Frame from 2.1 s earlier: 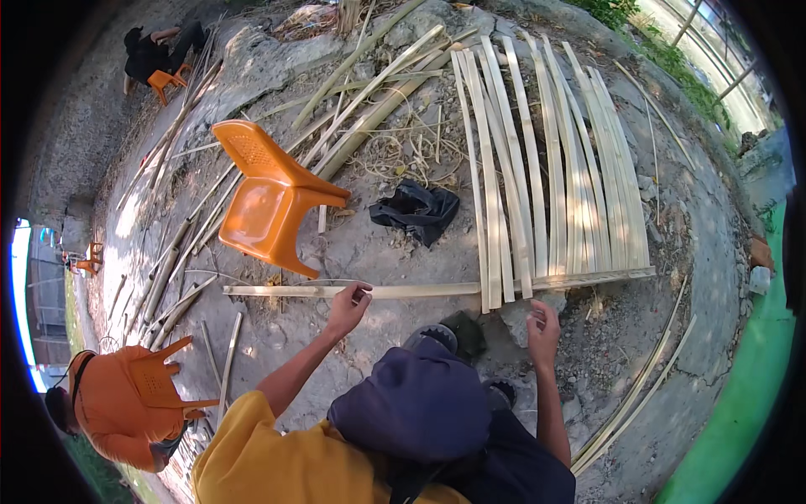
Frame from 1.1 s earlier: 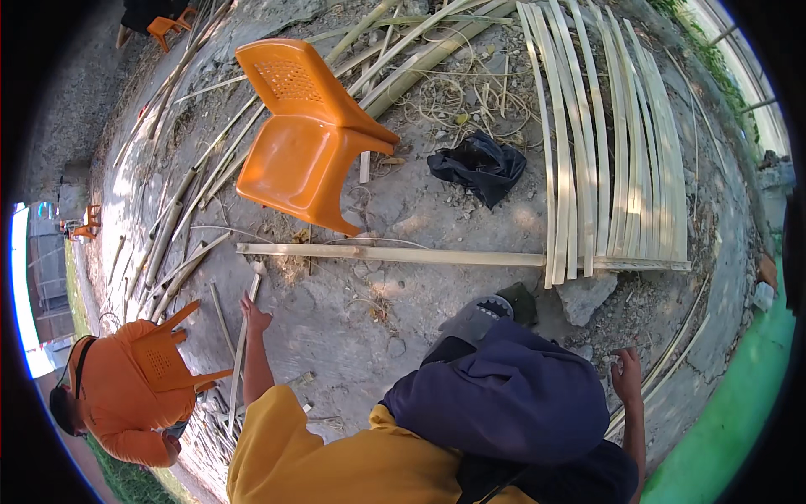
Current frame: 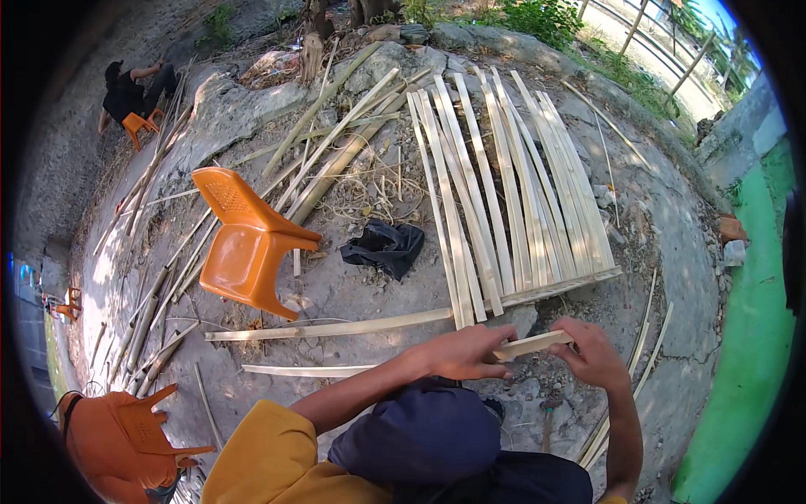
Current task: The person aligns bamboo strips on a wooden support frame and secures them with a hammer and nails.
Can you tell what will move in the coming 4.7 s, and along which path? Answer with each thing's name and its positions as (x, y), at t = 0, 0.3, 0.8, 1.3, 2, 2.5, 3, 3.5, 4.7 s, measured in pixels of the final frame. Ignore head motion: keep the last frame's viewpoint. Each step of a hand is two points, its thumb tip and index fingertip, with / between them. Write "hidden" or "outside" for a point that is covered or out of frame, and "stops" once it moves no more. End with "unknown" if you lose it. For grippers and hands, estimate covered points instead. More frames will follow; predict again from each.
pale bamboo strip: (409, 365) (448, 351) (477, 177) (441, 199) (453, 202) (459, 200) hidden hidden hidden
bunch of pale bamboo strips: (446, 214) (446, 214) (446, 214) (446, 214) (446, 214) (455, 205) (464, 232) (604, 270) (603, 393)
left hand: (511, 368)/(511, 342) (502, 356)/(516, 351) (478, 224)/(489, 230) (435, 222)/(412, 208) (465, 254)/(459, 256) (473, 251)/(466, 253) (481, 285)/(480, 281) (506, 337)/(513, 317) (417, 325)/(406, 307)
right hand: (551, 343)/(560, 329) (638, 361)/(637, 359) (513, 336)/(506, 337) (456, 316)/(460, 311) (457, 320)/(482, 300) (465, 317)/(480, 298) (465, 338)/(469, 326) (526, 404)/(535, 394) (548, 483)/(564, 476)

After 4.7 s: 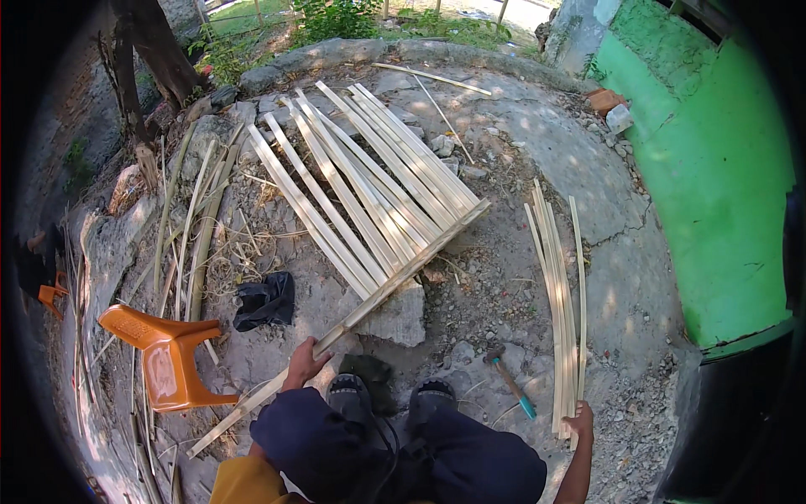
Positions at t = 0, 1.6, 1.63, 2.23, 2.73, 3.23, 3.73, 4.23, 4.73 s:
bamboo slat panel with crossbar: (371, 189) (380, 180) (379, 183) (396, 214) (384, 214) (390, 213) (386, 213) (383, 215) (383, 221)
bunch of pale bamboo strips: (559, 309) (562, 286) stops
left hand: (333, 352)/(316, 342) (334, 351)/(314, 341) (335, 355)/(315, 345) (303, 325)/(303, 325) (322, 237)/(322, 242) (330, 241)/(329, 240) (299, 234)/(335, 234) (308, 234)/(338, 235) (299, 240)/(339, 238)
right hand: (562, 414)/(575, 400) (423, 259)/(425, 257) (424, 262)/(426, 260) (486, 306)/(494, 292) (491, 246)/(502, 228) (403, 247)/(410, 224) (441, 215)/(453, 196) (466, 212)/(473, 208) (462, 241)/(462, 239)

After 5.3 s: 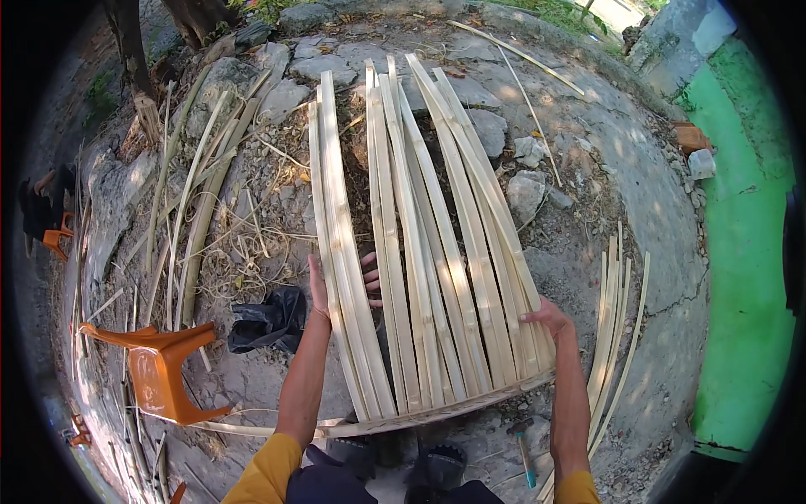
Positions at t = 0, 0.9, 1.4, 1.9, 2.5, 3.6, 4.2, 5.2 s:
bamboo slat panel with crossbar: (428, 252) (433, 261) (458, 290) (468, 286) (469, 294) stops
right hand: (521, 317)/(515, 291) (522, 318)/(518, 291) (577, 348)/(576, 306) (577, 354)/(586, 321) (585, 335)/(590, 331) (562, 427)/(604, 411) (591, 322)/(587, 319) (557, 437)/(589, 419)

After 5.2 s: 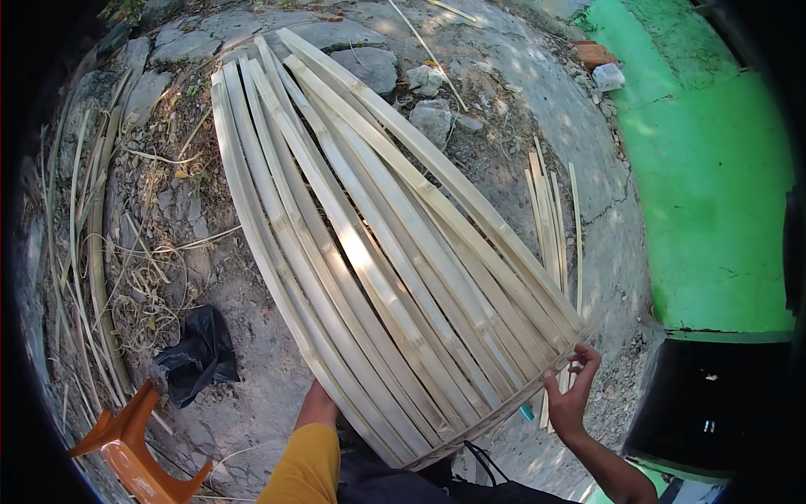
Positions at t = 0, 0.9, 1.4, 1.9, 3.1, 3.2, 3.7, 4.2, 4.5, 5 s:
bamboo slat panel with crossbar: (390, 252) (331, 215) (154, 201) (85, 183) (540, 111) (559, 220) (455, 306) (438, 268) (442, 246) (426, 251)
right hand: (546, 370)/(571, 343) (474, 390)/(469, 385) (361, 290)/(376, 280) (285, 277)/(297, 275) (702, 191)/(653, 128) (688, 240)/(655, 193) (532, 404)/(514, 395) (524, 354)/(512, 349) (562, 278)/(556, 278) (537, 365)/(558, 354)

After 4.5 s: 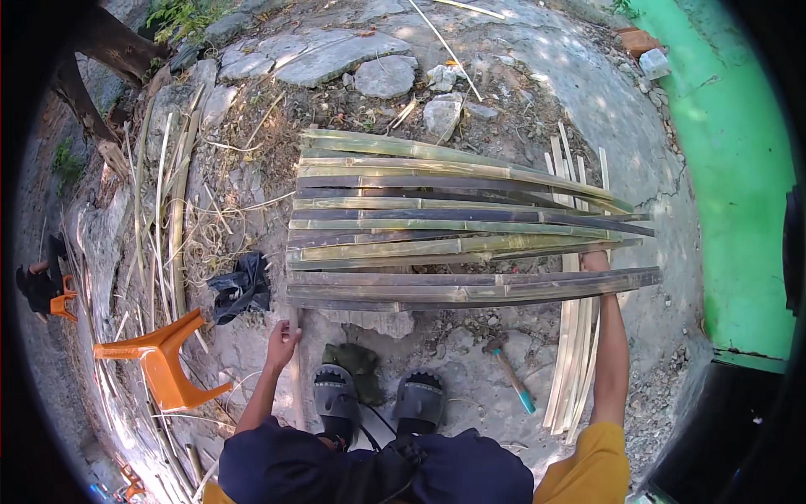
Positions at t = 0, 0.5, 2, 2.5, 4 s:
bamboo slat panel with crossbar: (460, 227) (438, 226) (446, 192) (457, 205) (452, 211)
green-backed bamboo strip: hidden (571, 347) (601, 374) (587, 391) (439, 318)
left hand: (296, 328)/(290, 320) (288, 314)/(285, 310) (301, 287)/(294, 293) (316, 285)/(309, 289) (306, 274)/(307, 268)
right hand: (582, 266)/(577, 266) (551, 359)/(577, 351) (599, 408)/(607, 403) (578, 461)/(584, 457) (572, 327)/(583, 330)

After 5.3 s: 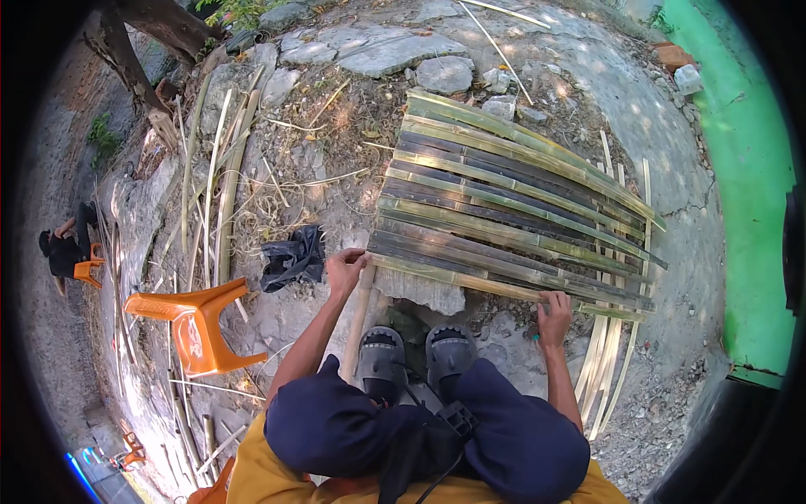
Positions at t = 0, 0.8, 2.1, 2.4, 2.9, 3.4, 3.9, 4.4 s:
left hand: (368, 252)/(365, 248) (364, 252)/(362, 250) (316, 244)/(314, 242) (296, 265)/(295, 258) (290, 258)/(289, 253) (344, 260)/(350, 260) (360, 258)/(367, 259) (354, 262)/(361, 262)
right hand: (537, 304)/(542, 292) (493, 301)/(495, 291) (516, 329)/(516, 324) (487, 326)/(483, 323) (489, 322)/(485, 319) (472, 306)/(473, 299) (481, 302)/(480, 299) (469, 310)/(469, 304)

